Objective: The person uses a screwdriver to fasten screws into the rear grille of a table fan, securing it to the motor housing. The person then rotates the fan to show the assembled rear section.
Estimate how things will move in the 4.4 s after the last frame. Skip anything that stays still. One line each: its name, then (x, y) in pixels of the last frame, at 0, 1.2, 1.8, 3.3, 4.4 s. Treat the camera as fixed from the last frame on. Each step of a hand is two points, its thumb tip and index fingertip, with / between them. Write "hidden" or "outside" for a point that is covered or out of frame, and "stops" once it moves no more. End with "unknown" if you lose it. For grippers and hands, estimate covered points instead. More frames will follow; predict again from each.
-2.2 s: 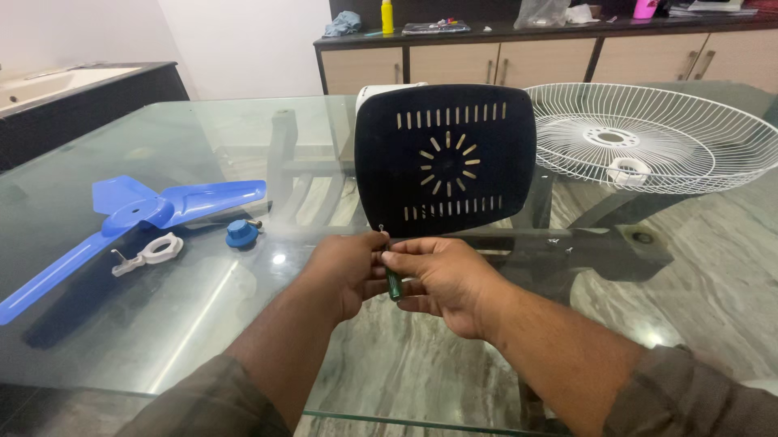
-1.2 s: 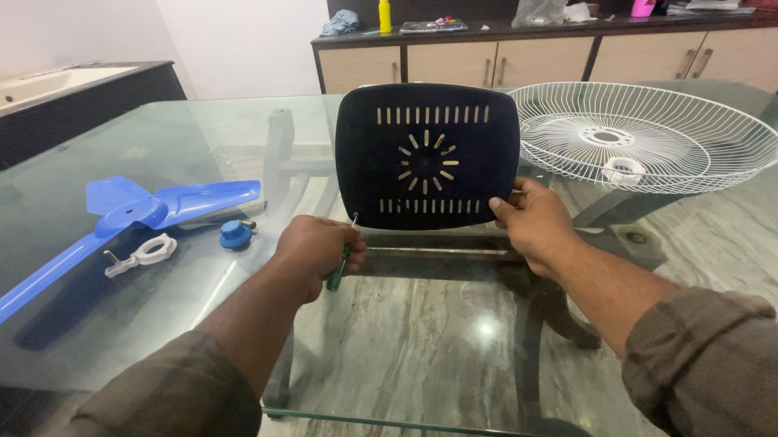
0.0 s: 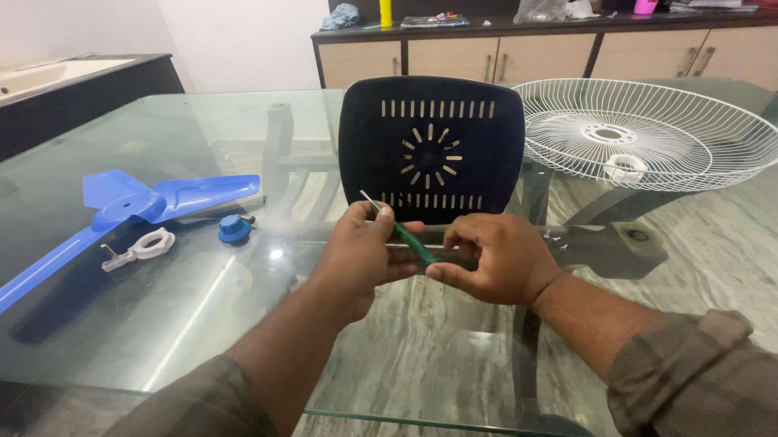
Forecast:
green-handled screwdriver: (402, 234) (338, 231) (338, 231) (344, 214) (324, 218)
left hand: (385, 208)/(392, 217) (328, 242)/(328, 250) (330, 245)/(329, 252) (337, 225)/(342, 218) (327, 222)/(320, 229)
right hand: (428, 269)/(457, 256) (477, 193)/(496, 180) (478, 192)/(495, 182) (484, 197)/(493, 173) (491, 193)/(498, 171)

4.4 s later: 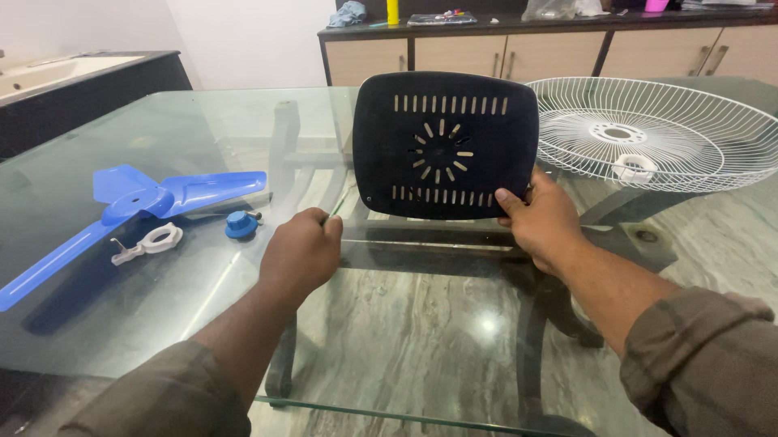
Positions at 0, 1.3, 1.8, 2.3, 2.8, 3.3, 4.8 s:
green-handled screwdriver: (332, 215) (462, 188) (484, 174) (429, 221) (420, 253) (419, 253) (408, 231)
left hand: (335, 219)/(328, 226) (373, 209)/(332, 182) (386, 214)/(373, 192) (385, 216)/(378, 192) (386, 217)/(382, 192) (387, 218)/(381, 193) (388, 217)/(388, 202)
right hand: (499, 193)/(506, 171) (469, 206)/(479, 208) (485, 196)/(492, 197) (431, 233)/(425, 249) (418, 240)/(407, 254) (418, 239)/(408, 255) (404, 239)/(410, 246)

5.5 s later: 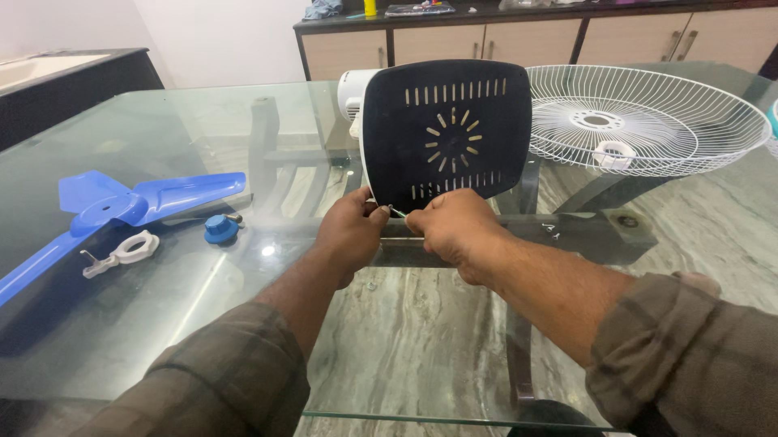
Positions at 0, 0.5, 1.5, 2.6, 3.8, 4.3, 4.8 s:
green-handled screwdriver: (404, 215) (410, 214) (406, 212) (405, 212) (409, 219) (413, 224) (421, 234)
left hand: (387, 208)/(390, 195) (386, 210)/(384, 193) (387, 208)/(389, 194) (388, 210)/(389, 196) (386, 210)/(386, 188) (386, 207)/(382, 180) (384, 208)/(380, 180)

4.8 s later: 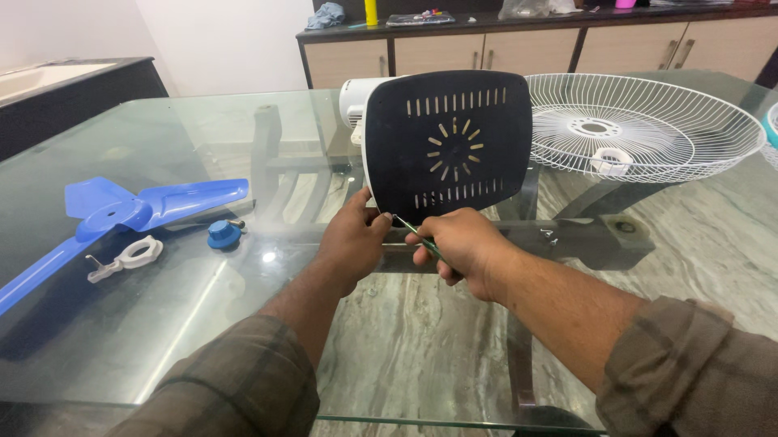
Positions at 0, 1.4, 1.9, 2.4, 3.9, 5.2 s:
green-handled screwdriver: (424, 242) (407, 222) (402, 221) (428, 240) (412, 231) (418, 231)
right hand: (425, 229)/(411, 244) (415, 232)/(416, 237) (405, 226)/(408, 243) (414, 224)/(408, 234) (420, 241)/(423, 243) (418, 239)/(420, 235)

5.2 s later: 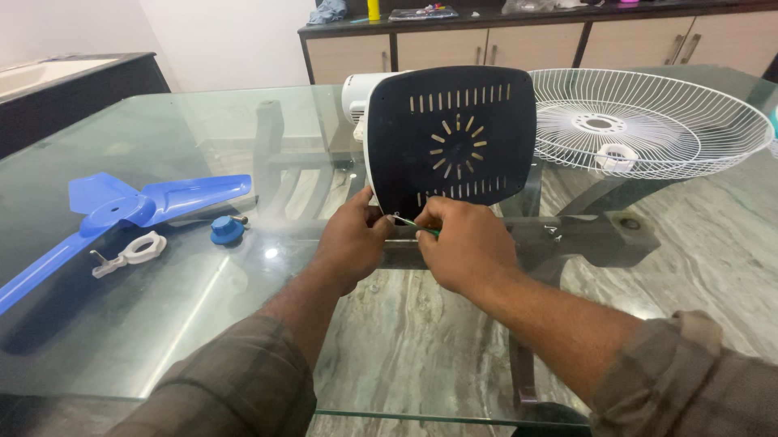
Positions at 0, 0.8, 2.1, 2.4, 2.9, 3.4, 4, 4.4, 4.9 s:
green-handled screwdriver: (421, 227) (412, 220) (409, 228) (411, 229) (426, 243) (426, 238) (425, 232) (422, 233) (414, 231)
left hand: (391, 218)/(388, 187) (391, 219)/(391, 181) (388, 198)/(381, 198) (394, 204)/(380, 205) (394, 203)/(379, 204) (394, 205)/(384, 192) stops
right hand: (420, 236)/(423, 231) (425, 226)/(426, 229) (417, 231)/(418, 234) (425, 232)/(432, 243) (416, 230)/(418, 243) (419, 251)/(422, 250) (432, 240)/(432, 237) (429, 239)/(430, 238) (424, 236)/(424, 242)

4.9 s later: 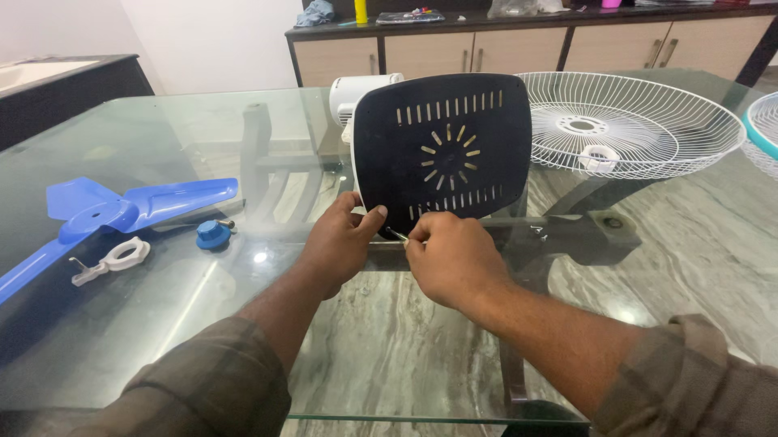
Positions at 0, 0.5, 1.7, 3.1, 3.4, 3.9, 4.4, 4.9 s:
green-handled screwdriver: (404, 238) (403, 239) (413, 259) (411, 242) (406, 236) (427, 251) (412, 234) (408, 239)
right hand: (414, 243)/(414, 249) (412, 242)/(407, 237) (407, 237)/(396, 252) (412, 246)/(416, 251) (415, 243)/(427, 246) (410, 237)/(412, 242) (426, 241)/(427, 242) (409, 239)/(411, 250)

